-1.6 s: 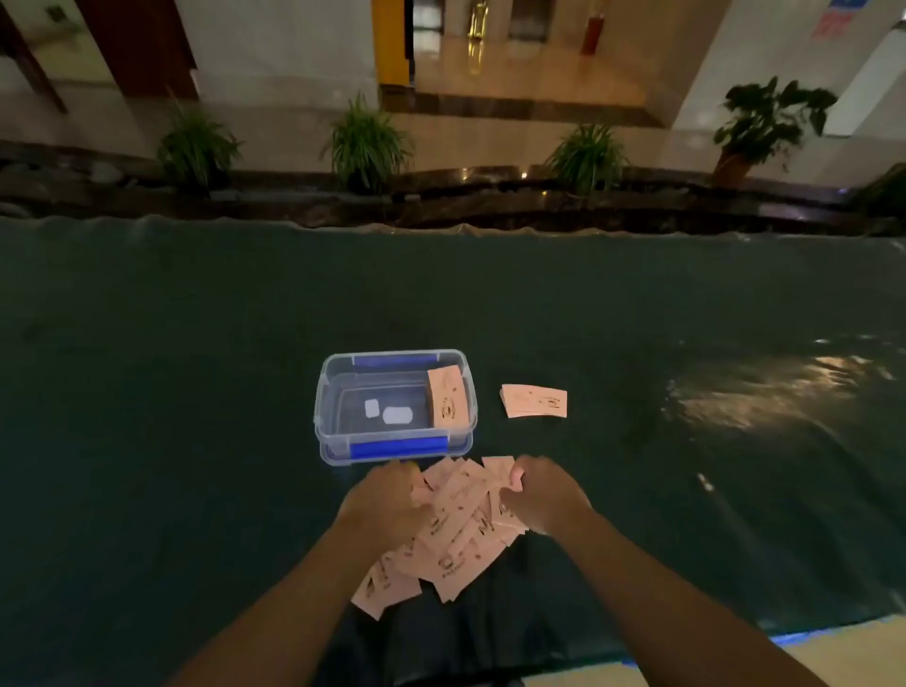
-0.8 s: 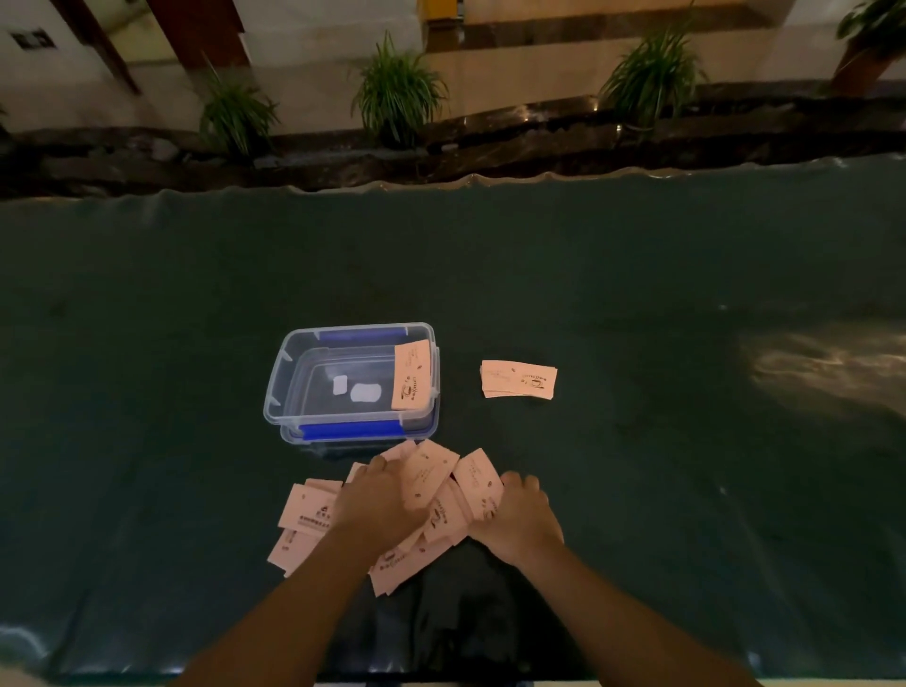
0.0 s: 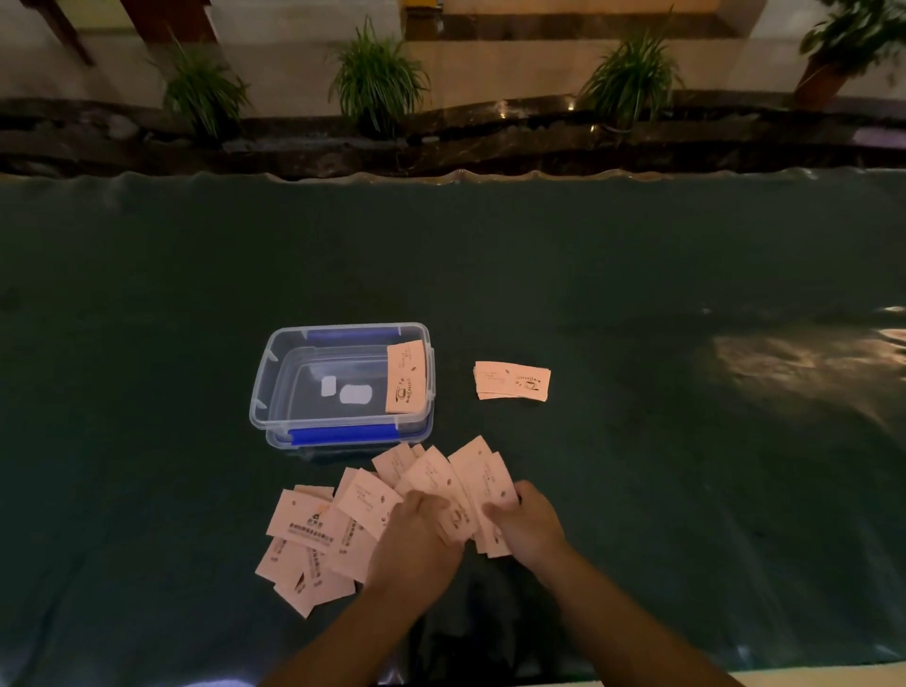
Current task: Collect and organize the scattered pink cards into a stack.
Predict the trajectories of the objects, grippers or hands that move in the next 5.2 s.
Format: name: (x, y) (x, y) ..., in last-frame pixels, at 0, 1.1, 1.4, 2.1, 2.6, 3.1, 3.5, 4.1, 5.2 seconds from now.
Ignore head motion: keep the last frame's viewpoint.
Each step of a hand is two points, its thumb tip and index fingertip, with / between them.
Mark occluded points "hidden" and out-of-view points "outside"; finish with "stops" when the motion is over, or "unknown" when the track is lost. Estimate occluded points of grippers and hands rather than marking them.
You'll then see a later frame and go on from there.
large bunch of pink cards: (425, 503) (416, 507) (428, 507) (422, 511) (431, 506) (440, 497) (424, 517) (437, 530) (445, 536)
left hand: (456, 525)/(448, 498) (478, 572)/(468, 501) (446, 533)/(413, 473) (465, 550)/(450, 501) (430, 524)/(394, 476) (457, 544)/(443, 491) (413, 551)/(391, 491) (411, 579)/(380, 497) (420, 569)/(426, 527)
right hand: (488, 506)/(497, 499) (486, 503)/(498, 485) (489, 509)/(494, 486) (472, 523)/(470, 514) (483, 500)/(488, 483) (477, 491)/(478, 473) (452, 503)/(468, 477) (492, 512)/(490, 502) (454, 549)/(464, 524)

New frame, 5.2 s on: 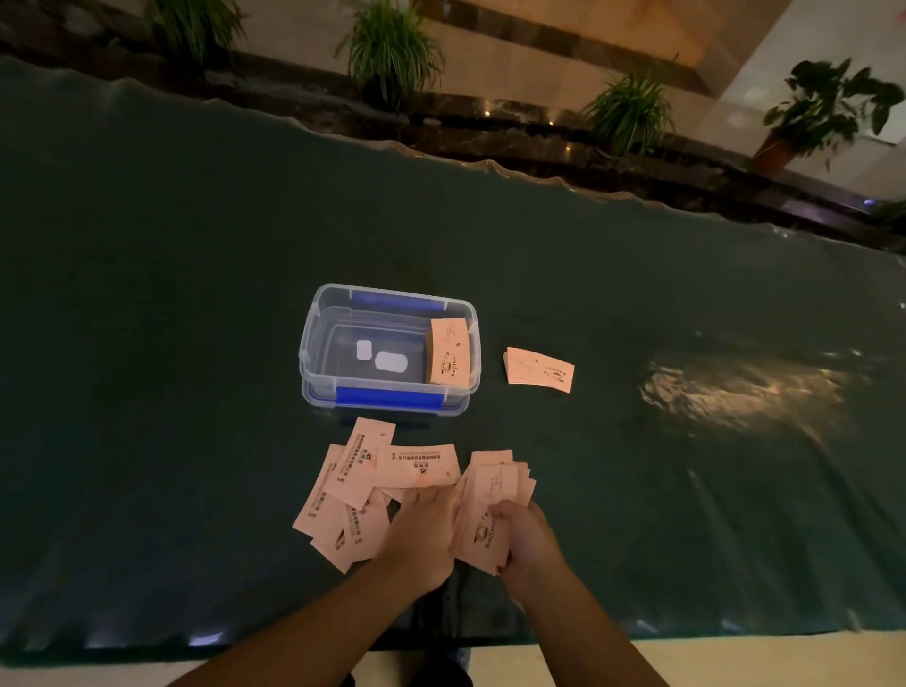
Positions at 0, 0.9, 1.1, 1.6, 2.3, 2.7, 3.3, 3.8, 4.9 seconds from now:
large bunch of pink cards: (481, 507) (493, 523) (499, 525) (494, 526) (477, 520) (475, 509) (445, 505) (410, 498) (398, 519)
left hand: (459, 535)/(465, 498) (408, 498)/(426, 454) (414, 495)/(433, 453) (407, 519)/(425, 436) (453, 549)/(450, 480) (470, 536)/(465, 520) (353, 476)/(330, 442) (352, 507)/(331, 448) (371, 509)/(368, 509)
right hand: (492, 519)/(495, 498) (518, 541)/(518, 533) (525, 546)/(522, 536) (506, 545)/(502, 531) (494, 530)/(489, 520) (484, 516)/(477, 509) (457, 511)/(446, 500) (431, 496)/(422, 480) (409, 527)/(409, 510)

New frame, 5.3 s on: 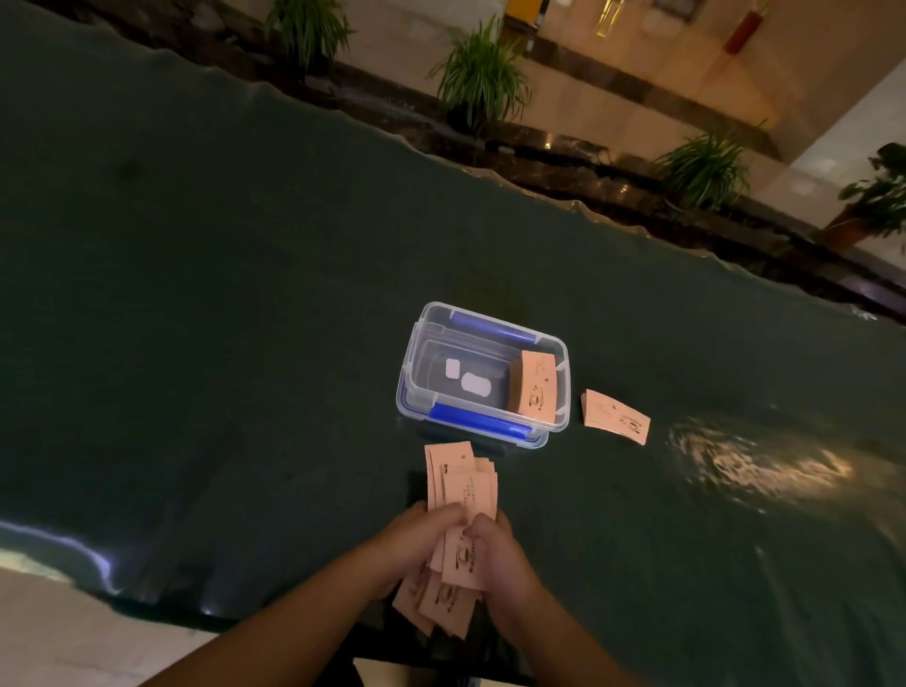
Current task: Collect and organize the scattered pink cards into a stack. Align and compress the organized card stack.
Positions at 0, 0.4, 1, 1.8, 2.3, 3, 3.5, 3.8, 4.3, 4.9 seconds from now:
large bunch of pink cards: (459, 530) (473, 511) (587, 471) (658, 437) (627, 420) (623, 423) (641, 434) (650, 449) (654, 450) (663, 466)
left hand: (462, 516)/(465, 509) (484, 504)/(495, 485) (593, 461)/(582, 438) (678, 443)/(645, 435) (635, 406)/(552, 411) (623, 411)/(564, 392) (658, 428)/(595, 398) (661, 436)/(610, 421) (687, 453)/(627, 418) (685, 510)/(651, 437)
right hand: (464, 533)/(465, 504) (476, 504)/(481, 452) (648, 489)/(619, 473) (679, 443)/(678, 428) (647, 416)/(653, 416) (642, 415)/(647, 413) (660, 437)/(652, 440) (675, 460)/(657, 460) (692, 476)/(664, 468) (647, 525)/(641, 458)

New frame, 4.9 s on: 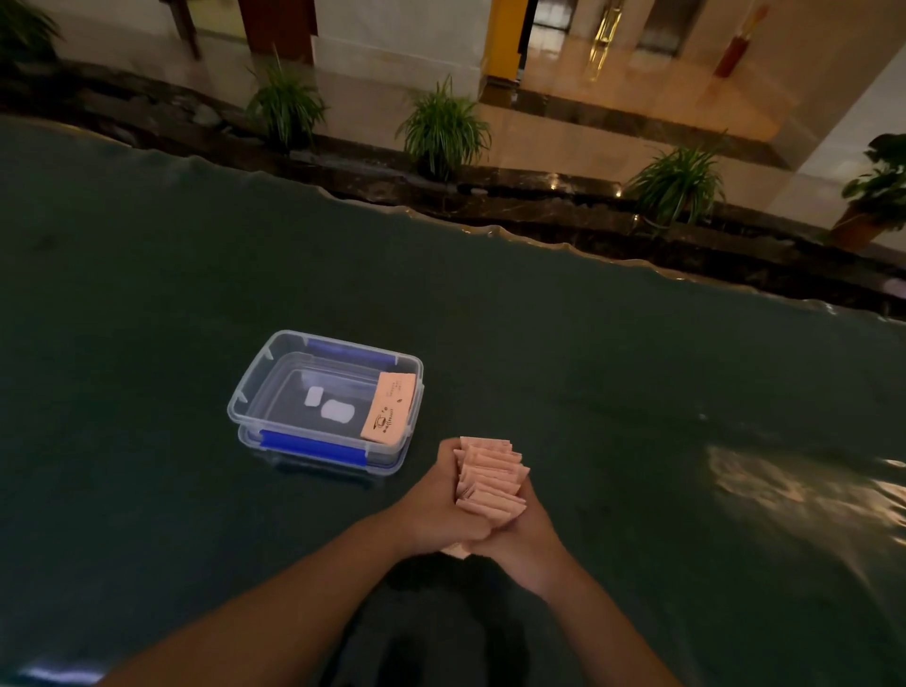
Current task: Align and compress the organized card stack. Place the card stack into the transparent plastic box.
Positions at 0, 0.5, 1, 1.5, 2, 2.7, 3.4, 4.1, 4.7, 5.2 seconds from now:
large bunch of pink cards: (488, 484) (458, 503) (458, 511) (459, 503) (467, 480) (497, 489) (482, 502) (481, 505) (482, 503) (486, 477)
left hand: (498, 534)/(483, 454) (473, 563)/(445, 445) (471, 556)/(453, 465) (477, 552)/(473, 474) (472, 517)/(461, 458) (477, 533)/(468, 457) (465, 536)/(449, 459) (461, 544)/(451, 457) (466, 537)/(453, 461) (465, 518)/(458, 447)
right hand: (460, 554)/(475, 478) (441, 563)/(469, 470) (439, 551)/(464, 477) (433, 553)/(464, 480) (476, 541)/(507, 476) (511, 542)/(530, 468) (490, 540)/(529, 463) (500, 509)/(518, 474) (490, 541)/(517, 484) (483, 531)/(508, 470)

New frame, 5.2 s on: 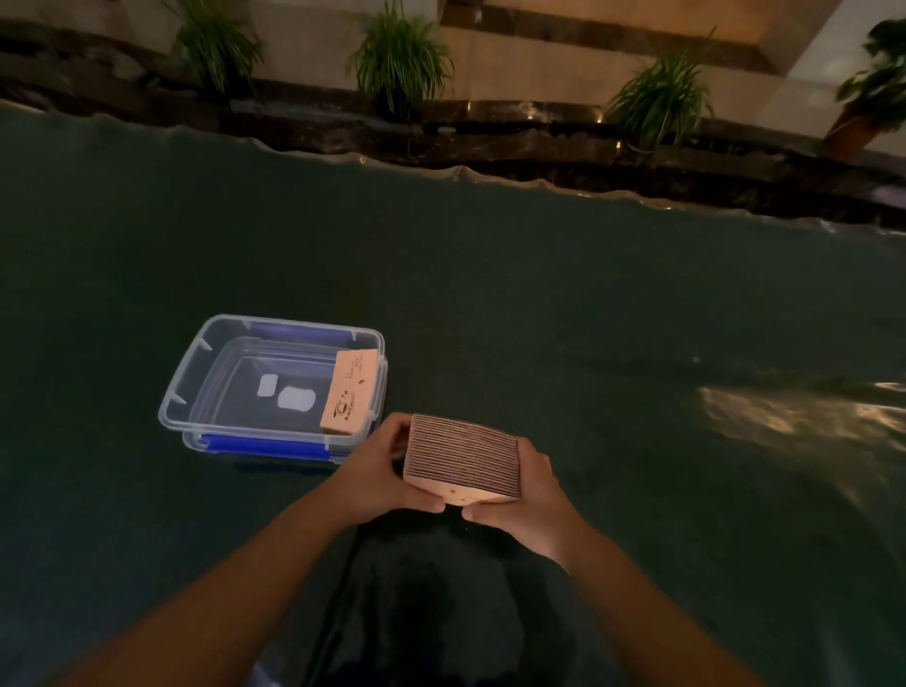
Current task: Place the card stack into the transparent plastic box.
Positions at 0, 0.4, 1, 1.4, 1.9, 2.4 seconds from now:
large bunch of pink cards: (463, 459) (382, 396) (260, 342) (276, 368) (292, 384) (213, 393)
left hand: (441, 508)/(429, 429) (378, 417)/(371, 373) (256, 332)/(271, 327) (273, 344)/(280, 349) (291, 361)/(291, 371) (248, 327)/(243, 302)
right hand: (464, 519)/(488, 447) (368, 460)/(400, 412) (264, 361)/(289, 328) (274, 362)/(309, 361) (290, 373)/(319, 376) (294, 341)/(302, 332)

